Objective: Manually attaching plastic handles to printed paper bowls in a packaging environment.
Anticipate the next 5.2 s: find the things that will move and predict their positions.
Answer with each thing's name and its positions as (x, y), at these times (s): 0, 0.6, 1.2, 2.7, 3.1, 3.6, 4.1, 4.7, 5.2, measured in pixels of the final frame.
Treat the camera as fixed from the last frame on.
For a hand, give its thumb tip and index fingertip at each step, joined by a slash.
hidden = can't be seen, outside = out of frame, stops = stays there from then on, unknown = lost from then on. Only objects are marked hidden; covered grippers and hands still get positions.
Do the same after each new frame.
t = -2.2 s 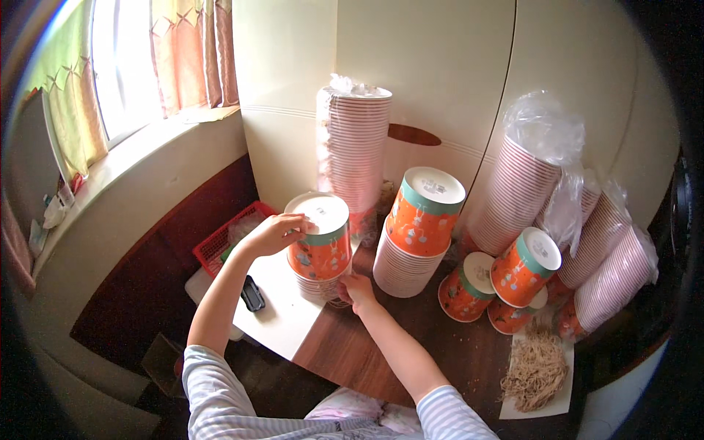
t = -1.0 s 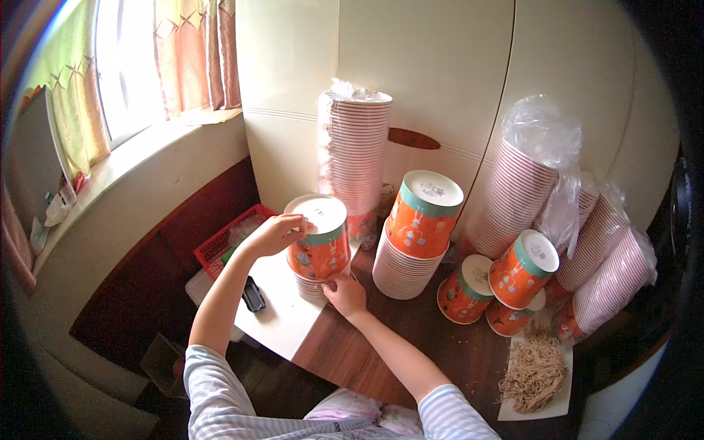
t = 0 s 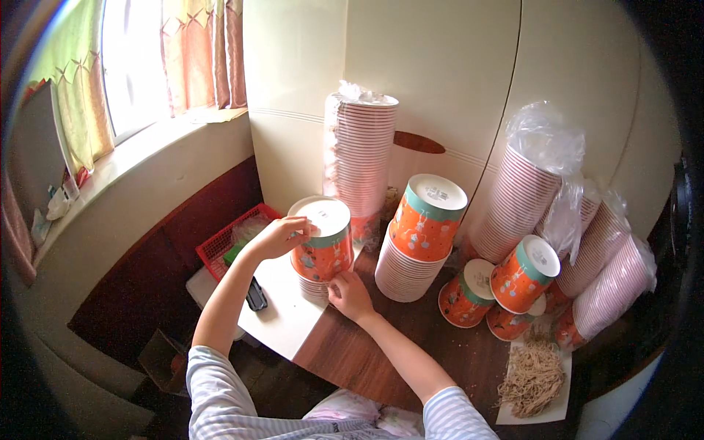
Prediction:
orange printed paper bowl: (525, 274) (525, 274) (525, 274) (461, 349) (399, 370) (427, 371) (430, 371) stops
tan handle string: hidden hidden hidden hidden hidden hidden hidden (488, 349) (468, 366)
left hand: (307, 238)/(303, 236) (334, 261)/(338, 242) (375, 315)/(375, 304) (389, 336)/(401, 326) (382, 341)/(380, 342) (420, 338)/(421, 336) (413, 333)/(416, 328) (389, 359)/(395, 352) (385, 375)/(391, 366)
right hand: (331, 289)/(334, 284) (444, 215)/(447, 208) (438, 215)/(447, 208) (492, 347)/(481, 338) (444, 383)/(440, 380) (504, 358)/(502, 357) (503, 357)/(503, 356) (465, 341)/(465, 335) (409, 368)/(408, 368)

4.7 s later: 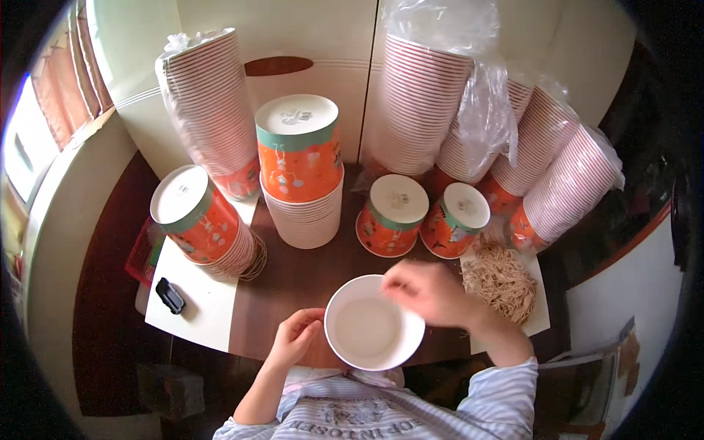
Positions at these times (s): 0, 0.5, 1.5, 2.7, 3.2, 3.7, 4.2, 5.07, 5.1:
tan handle string: (424, 297) (412, 309) (416, 309) (412, 319) (407, 321) (400, 344) (408, 339) stops
left hand: (318, 322)/(324, 312) (322, 340)/(325, 328) (326, 349)/(326, 336) (338, 339)/(338, 330) (337, 342)/(337, 340) (326, 339)/(327, 338) (333, 342)/(329, 329) (333, 349)/(323, 332) (332, 349)/(322, 332)
right hand: (389, 293)/(388, 285) (341, 331)/(341, 330) (343, 338)/(344, 336) (357, 339)/(351, 331) (352, 341)/(350, 336) (340, 373)/(341, 369) (345, 346)/(345, 343) stops

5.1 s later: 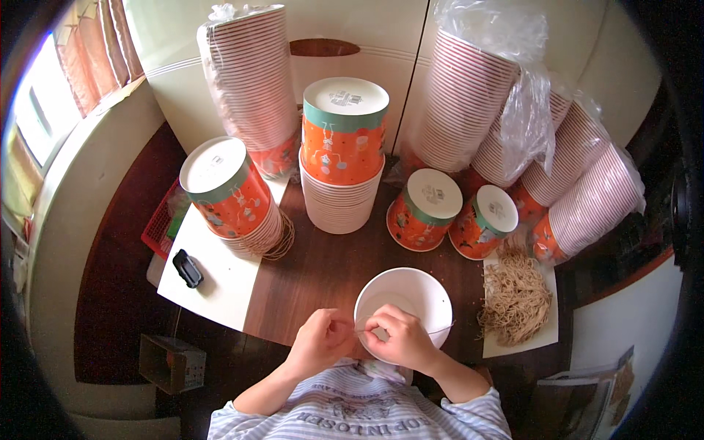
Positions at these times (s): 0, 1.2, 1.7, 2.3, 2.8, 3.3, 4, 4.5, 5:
left hand: (352, 338)/(344, 320) (349, 340)/(350, 331) (353, 339)/(352, 334) (354, 338)/(347, 332) (349, 335)/(338, 329) (352, 337)/(343, 333) (352, 339)/(344, 334) (356, 345)/(346, 332) (354, 340)/(347, 329)
right hand: (368, 333)/(371, 329) (369, 333)/(372, 329) (368, 333)/(371, 329) (367, 335)/(370, 330) (367, 337)/(370, 332) (367, 350)/(361, 341) (364, 344)/(362, 341) (367, 341)/(367, 339) (370, 340)/(372, 334)

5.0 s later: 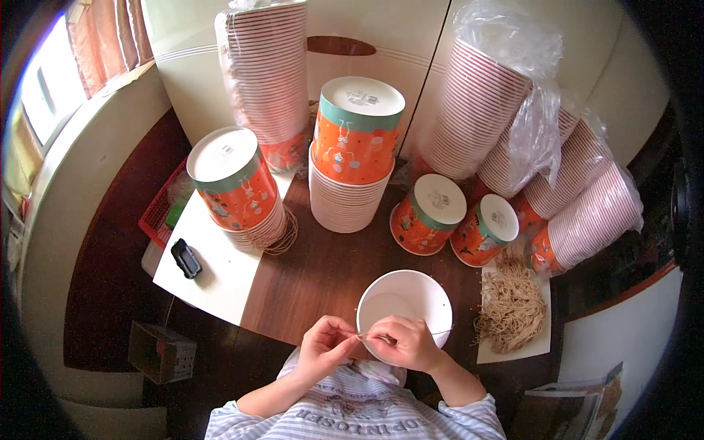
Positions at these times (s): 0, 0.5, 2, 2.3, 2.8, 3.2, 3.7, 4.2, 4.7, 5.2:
tan handle string: (433, 333) (436, 335) (435, 335) (432, 336) (434, 335) (434, 337) (433, 335) (431, 335) (362, 345) (363, 349)
left hand: (355, 340)/(348, 328) (352, 342)/(351, 334) (345, 340)/(345, 332) (350, 345)/(352, 343) (352, 339)/(352, 338) (351, 345)/(352, 345) (347, 346)/(346, 345) (343, 346)/(340, 344) (341, 346)/(339, 342) (345, 349)/(343, 347)
right hand: (371, 340)/(374, 335) (374, 341)/(378, 335) (373, 341)/(375, 337) (371, 345)/(374, 343) (370, 347)/(374, 342) (372, 344)/(363, 335) (365, 348)/(361, 342) (368, 343)/(363, 339) (368, 353)/(375, 346) (365, 352)/(368, 346)

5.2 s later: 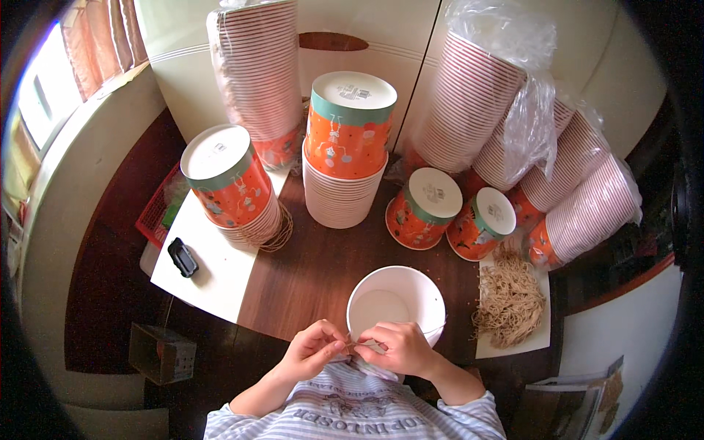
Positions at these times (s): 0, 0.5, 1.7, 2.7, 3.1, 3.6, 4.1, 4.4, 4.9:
orange printed paper bowl: (396, 311) (396, 311) (396, 311) (389, 291) (390, 284) (397, 297) (408, 313) stops
tan handle string: (359, 344) (356, 340) (345, 347) (351, 351) (367, 344) (436, 361) (416, 352) (408, 342) (429, 297)
left hand: (341, 345)/(338, 342) (335, 339)/(328, 328) (341, 355)/(342, 354) (361, 330)/(364, 332) (316, 291)/(326, 275) (348, 322)/(349, 311) (397, 359)/(399, 335) (392, 349)/(396, 348) (355, 300)/(356, 299)
right hand: (361, 348)/(364, 341) (368, 340)/(370, 341) (339, 370)/(336, 363) (355, 374)/(351, 369) (390, 373)/(385, 368) (489, 372)/(470, 386) (486, 294)/(480, 316) (475, 304)/(453, 327) (405, 293)/(398, 315)

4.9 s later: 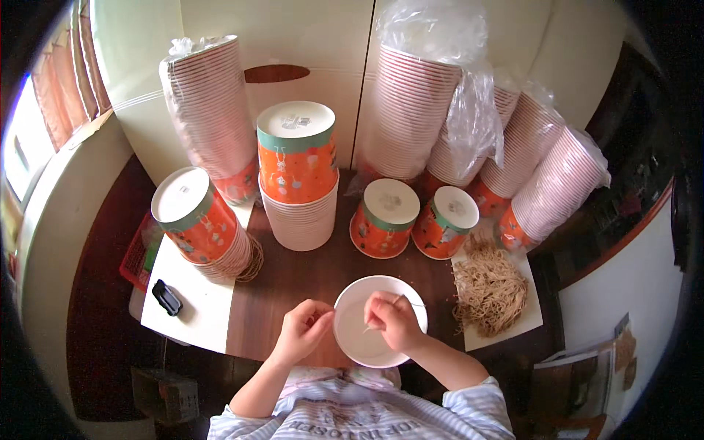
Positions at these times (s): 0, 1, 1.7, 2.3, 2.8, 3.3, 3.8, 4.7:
orange printed paper bowl: (380, 321) (379, 320) (378, 320) (378, 320) (382, 315) (384, 313) (389, 294) (390, 290)
tan handle string: (396, 300) (387, 292) (387, 290) (388, 290) (361, 291) (347, 310) (367, 309) (359, 319)
left hand: (330, 314)/(331, 313) (332, 315)/(335, 310) (326, 312)/(333, 299) (329, 311)/(334, 300) (334, 321)/(333, 312) (291, 316)/(295, 318) (321, 302)/(328, 306) (352, 300)/(352, 298)
right hand: (371, 300)/(370, 321) (345, 313)/(343, 303) (347, 307)/(350, 307) (346, 306)/(347, 304) (346, 309)/(343, 303) (357, 334)/(348, 308) (363, 336)/(362, 287) (370, 303)/(371, 300)

